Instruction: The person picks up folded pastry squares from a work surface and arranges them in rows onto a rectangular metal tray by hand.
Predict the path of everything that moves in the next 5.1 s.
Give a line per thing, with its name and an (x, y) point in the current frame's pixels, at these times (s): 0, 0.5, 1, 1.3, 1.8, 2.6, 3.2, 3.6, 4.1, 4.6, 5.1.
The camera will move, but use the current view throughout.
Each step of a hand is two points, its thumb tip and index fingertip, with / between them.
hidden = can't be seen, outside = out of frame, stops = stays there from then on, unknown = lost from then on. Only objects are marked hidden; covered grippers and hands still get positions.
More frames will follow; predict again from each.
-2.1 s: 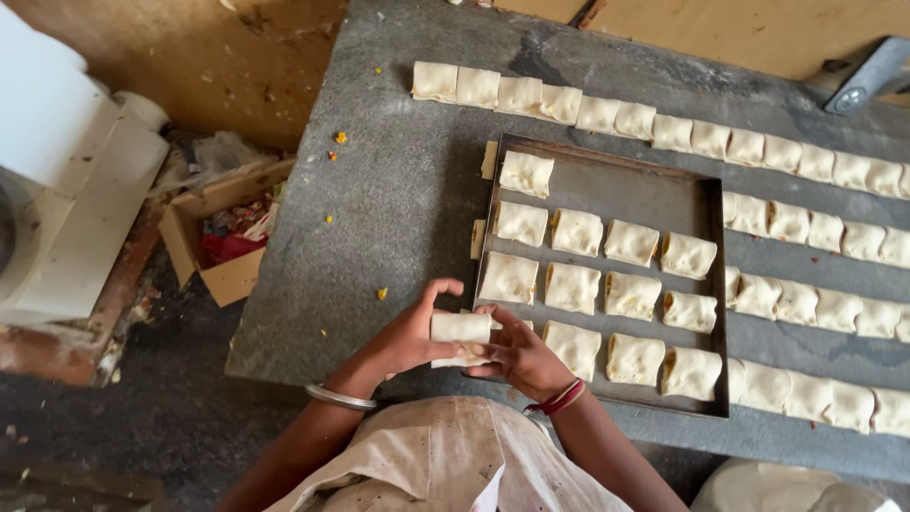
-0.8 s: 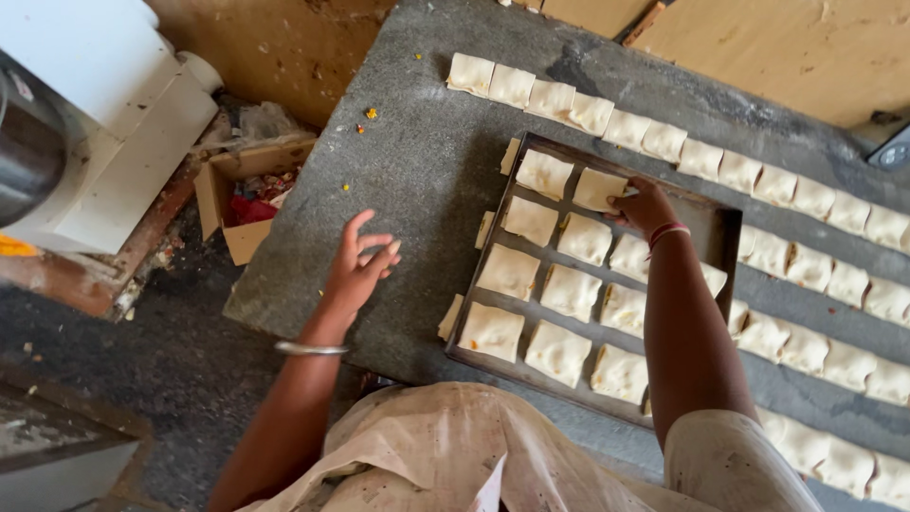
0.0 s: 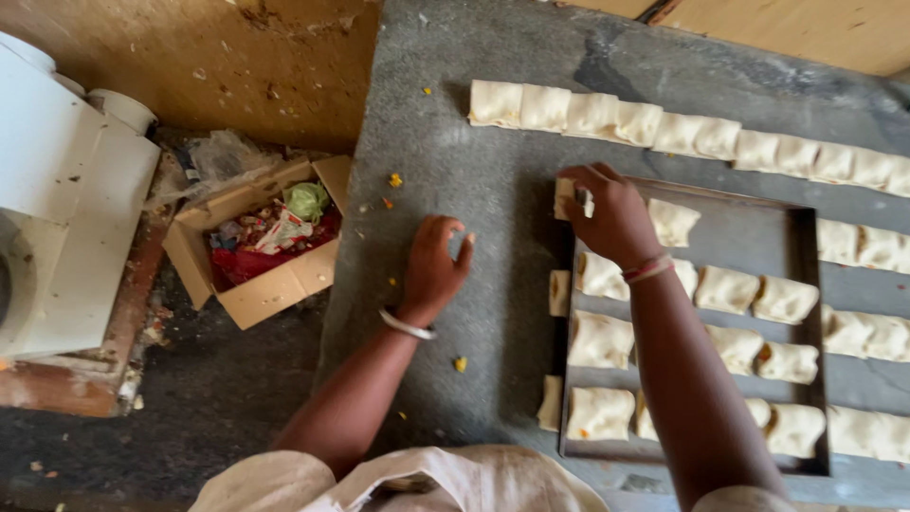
folded pastry square: (495, 104) (499, 109) (509, 164) (591, 299) (740, 257) (715, 237) (717, 252) stops
folded pastry square with yellow filling: (545, 108) (545, 108) (545, 108) (545, 108) (545, 108) (545, 108) (545, 108) (533, 99) (542, 102) (688, 253) (840, 311)
left hand: (469, 236)/(458, 227) (470, 227)/(459, 213) (480, 229)/(467, 213) (470, 230)/(459, 212) (477, 240)/(445, 221) (479, 231)/(446, 218) (491, 221)/(454, 204) (491, 221)/(452, 201) (496, 222)/(452, 199) (494, 230)/(450, 202) (477, 235)/(441, 211)
right hand: (574, 199)/(572, 170) (506, 118)/(492, 80) (515, 178)/(512, 146) (603, 312)/(597, 275) (745, 270)/(746, 238) (714, 230)/(712, 196) (533, 102)/(526, 56) (536, 115)/(532, 79) (542, 116)/(538, 76) (677, 259)/(668, 204) (821, 314)/(812, 280)

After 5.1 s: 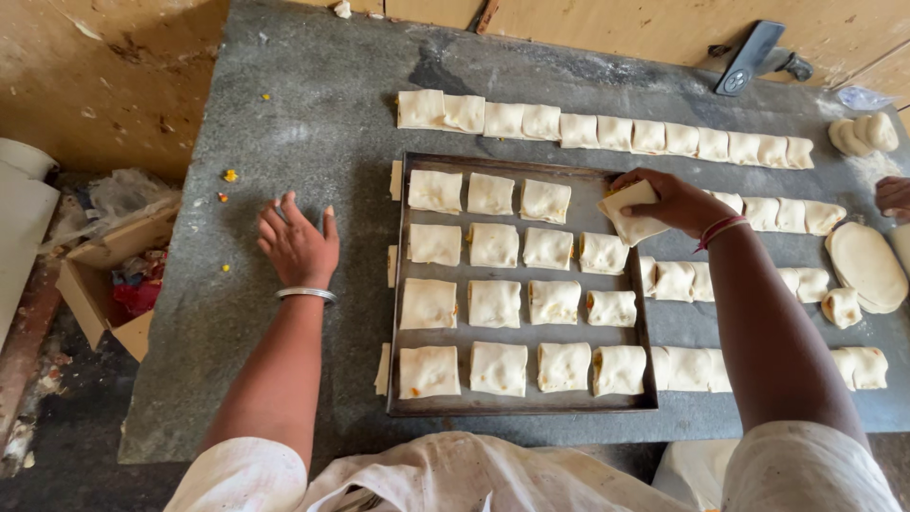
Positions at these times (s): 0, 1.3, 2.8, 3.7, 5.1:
folded pastry square with yellow filling: (634, 212) (609, 193) (590, 208) stops
left hand: (329, 213)/(287, 195) (335, 199)/(293, 189) (408, 361)/(363, 317) (397, 362)/(373, 329) (391, 309)/(363, 302)
right hand: (623, 219)/(612, 194) (606, 211)/(589, 172) (620, 302)/(632, 297) (636, 321)/(640, 310) (639, 300)/(631, 304)

